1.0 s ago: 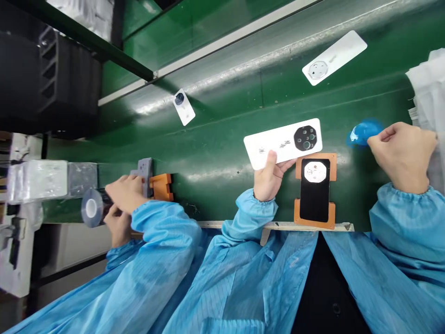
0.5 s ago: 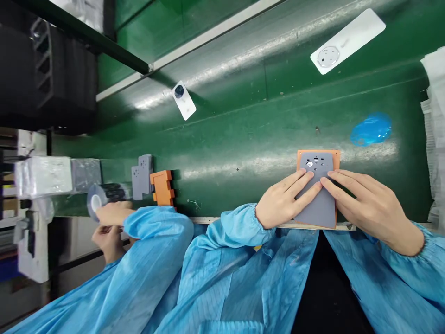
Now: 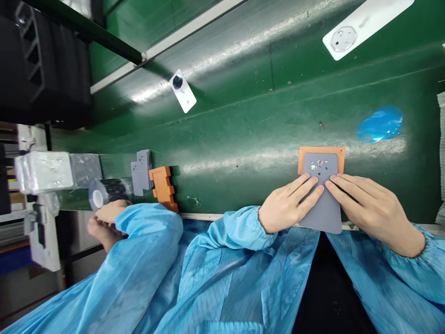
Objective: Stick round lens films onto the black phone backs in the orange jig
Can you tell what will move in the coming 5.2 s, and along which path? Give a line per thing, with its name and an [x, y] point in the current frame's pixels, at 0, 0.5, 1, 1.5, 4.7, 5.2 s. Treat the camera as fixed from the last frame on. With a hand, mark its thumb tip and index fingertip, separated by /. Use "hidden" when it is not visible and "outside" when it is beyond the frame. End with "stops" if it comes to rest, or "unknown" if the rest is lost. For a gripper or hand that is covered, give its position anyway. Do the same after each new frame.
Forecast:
white phone back cover: [321, 192] [319, 190] [319, 187] [319, 189] [299, 23] [299, 23]
left hand: [307, 201]/[323, 189] [306, 188]/[317, 179] [307, 200]/[316, 182] [325, 155]/[321, 147] unknown
right hand: [343, 195]/[326, 188] [339, 189]/[322, 172] [337, 198]/[322, 176] [337, 200]/[322, 179] outside outside

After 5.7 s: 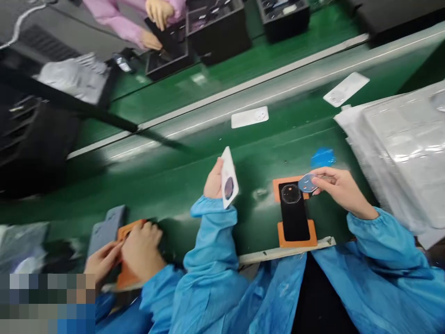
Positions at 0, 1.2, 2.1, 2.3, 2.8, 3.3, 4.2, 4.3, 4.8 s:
white phone back cover: [229, 177] [246, 174] [266, 182] [278, 186] [280, 190] [268, 182] [295, 213] stops
round lens piece: [308, 183] [288, 193] [282, 193] [282, 193] [282, 193] [282, 193] hidden hidden hidden
blue protective film: hidden [259, 181] [279, 178] [282, 177] [290, 174] [298, 171] hidden hidden hidden
left hand: [221, 159]/[231, 160] [254, 175]/[257, 178] [264, 185]/[273, 185] [273, 195]/[282, 183] [278, 191]/[288, 183] [255, 188]/[266, 172] [290, 214]/[300, 206] [289, 214]/[300, 205] [282, 210]/[290, 200]
right hand: [310, 181]/[307, 178] [293, 203]/[288, 200] [281, 190]/[275, 186] [283, 185]/[281, 184] [286, 184]/[281, 184] [311, 173]/[309, 175] [310, 212]/[294, 201] [309, 212]/[293, 201] [311, 206]/[292, 199]

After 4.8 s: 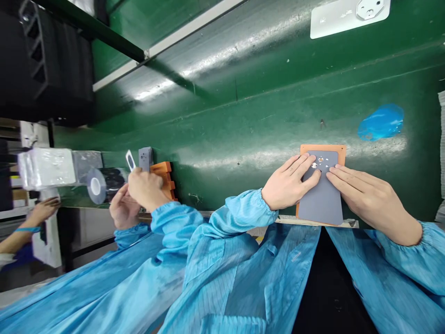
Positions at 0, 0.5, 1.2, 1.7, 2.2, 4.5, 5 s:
white phone back cover: [321, 187] [320, 187] [320, 187] [375, 194] [388, 180] [327, 33] [327, 33]
left hand: [306, 182]/[319, 173] [309, 190]/[320, 174] [303, 200]/[318, 183] [325, 189]/[321, 157] [363, 194]/[360, 190] unknown
right hand: [345, 187]/[323, 175] [336, 187]/[322, 169] [336, 196]/[321, 177] unknown

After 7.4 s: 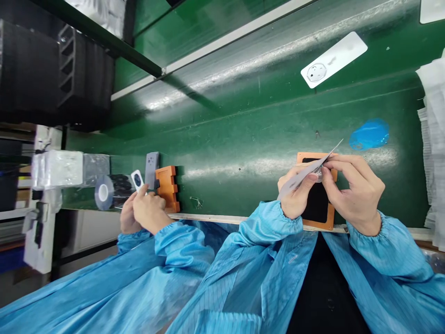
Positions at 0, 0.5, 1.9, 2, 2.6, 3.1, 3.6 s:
white phone back cover: [310, 171] [322, 166] [290, 167] [312, 195] [314, 192] stops
left hand: [310, 166]/[313, 163] [321, 181]/[322, 164] [288, 179]/[292, 157] [304, 201]/[319, 184] [300, 194]/[317, 184] [301, 189]/[311, 179] [297, 193]/[308, 184]
right hand: [327, 170]/[321, 168] [329, 166]/[324, 166] [384, 146]/[390, 153] [356, 177]/[357, 166] [334, 194]/[317, 184] [329, 192]/[315, 172] [329, 199]/[315, 179]

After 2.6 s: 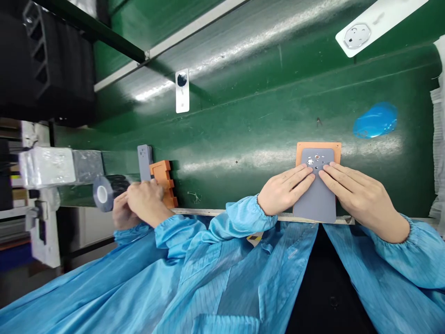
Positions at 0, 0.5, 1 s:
left hand: [301, 187]/[318, 176] [301, 181]/[312, 171] [297, 186]/[308, 176]
right hand: [336, 186]/[318, 175] [331, 184]/[317, 163] [331, 191]/[316, 171]

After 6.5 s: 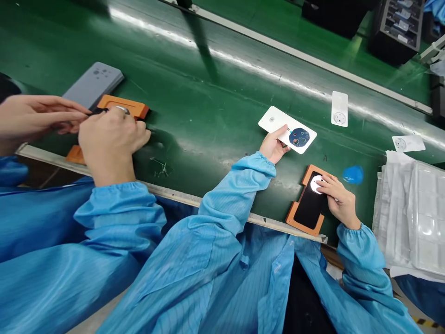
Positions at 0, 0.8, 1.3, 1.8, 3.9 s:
white phone back cover: [287, 129] [304, 147] [309, 152] [325, 169] [317, 164]
left hand: [289, 124]/[289, 125] [319, 152]/[311, 153] [324, 156]/[319, 159] [328, 183]/[332, 165] [320, 167]/[318, 156]
right hand: [327, 191]/[315, 191] [330, 170]/[327, 162] unknown

